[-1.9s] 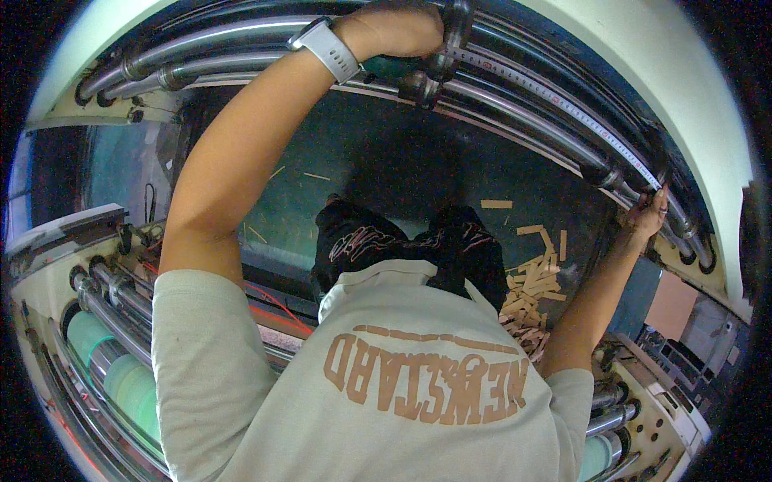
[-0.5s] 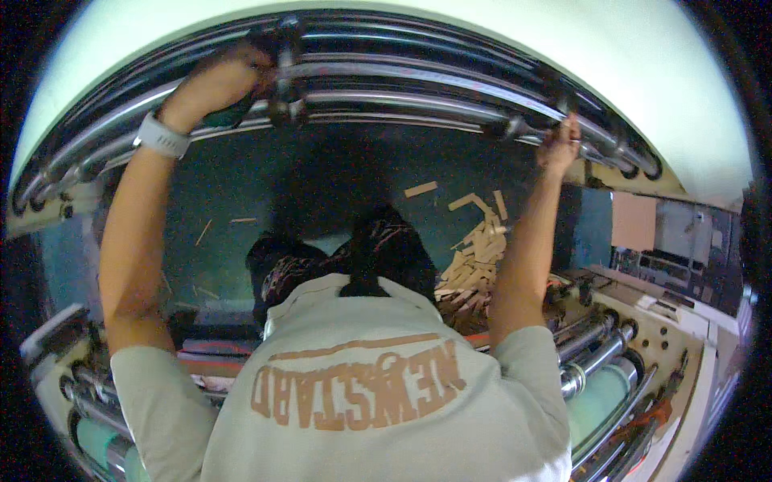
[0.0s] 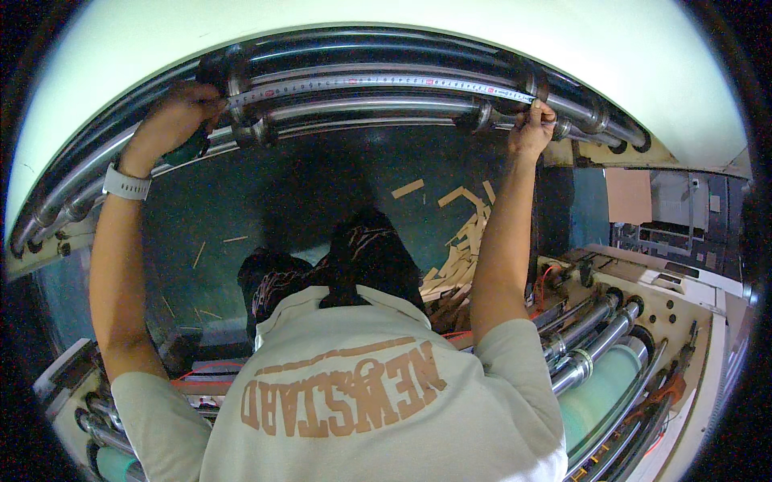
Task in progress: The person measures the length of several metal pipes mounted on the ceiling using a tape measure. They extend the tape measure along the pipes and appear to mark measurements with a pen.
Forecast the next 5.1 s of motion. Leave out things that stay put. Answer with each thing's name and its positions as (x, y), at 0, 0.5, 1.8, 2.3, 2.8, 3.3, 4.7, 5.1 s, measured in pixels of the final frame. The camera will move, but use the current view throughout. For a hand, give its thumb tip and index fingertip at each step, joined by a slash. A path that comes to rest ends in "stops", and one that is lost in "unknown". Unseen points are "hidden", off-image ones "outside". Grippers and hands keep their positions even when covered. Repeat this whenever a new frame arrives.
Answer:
tape measure: (372, 80) (374, 78) (389, 73) (381, 87) (385, 84) stops
thin metal pen-like tool: (545, 122) hidden (562, 129) (504, 143) (479, 136) (477, 135) (545, 121) (547, 124)
left hand: (223, 104)/(207, 118) (222, 111)/(218, 109) (227, 98)/(228, 92) (221, 105)/(213, 107) (221, 104)/(210, 118) stops
right hand: (538, 101)/(538, 107) (536, 105)/(540, 108) (551, 110)/(553, 106) (536, 124)/(530, 127) (527, 116)/(504, 111) (526, 116)/(504, 110) (538, 104)/(537, 108) (536, 104)/(536, 110)

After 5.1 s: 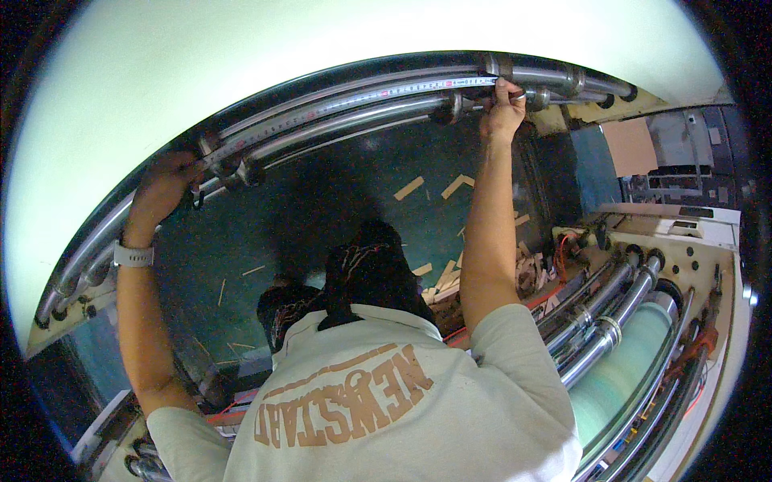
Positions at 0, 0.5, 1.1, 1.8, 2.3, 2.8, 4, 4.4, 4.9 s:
thin metal pen-like tool: (516, 98) (520, 99) (528, 99) (530, 95) stops
left hand: (199, 166)/(191, 178) (199, 166)/(192, 176) (207, 163)/(200, 165) (211, 152)/(209, 152) (209, 152)/(207, 154) (202, 155)/(203, 156) stops
right hand: (501, 80)/(502, 86) (504, 80)/(505, 86) (510, 79)/(512, 84) (518, 76)/(519, 81) (515, 76)/(514, 66) stops

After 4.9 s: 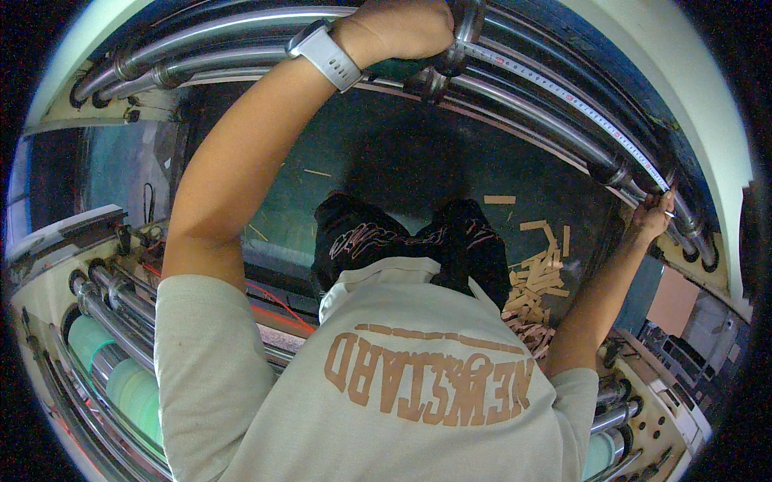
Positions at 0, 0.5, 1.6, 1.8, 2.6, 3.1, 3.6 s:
thin metal pen-like tool: (667, 213) (668, 215) (666, 212) (667, 215) (628, 204) (605, 199) (609, 201)
left hand: (443, 35)/(435, 42) (442, 33)/(437, 39) (442, 34)/(437, 40) (444, 34)/(438, 40) (432, 45)/(432, 33) (418, 44)/(403, 39) (416, 47)/(398, 44)
right hand: (667, 193)/(670, 184) (669, 193)/(672, 184) (669, 193)/(671, 183) (669, 193)/(673, 184) (664, 197)/(663, 185) (645, 193)/(630, 183) (650, 191)/(635, 186)

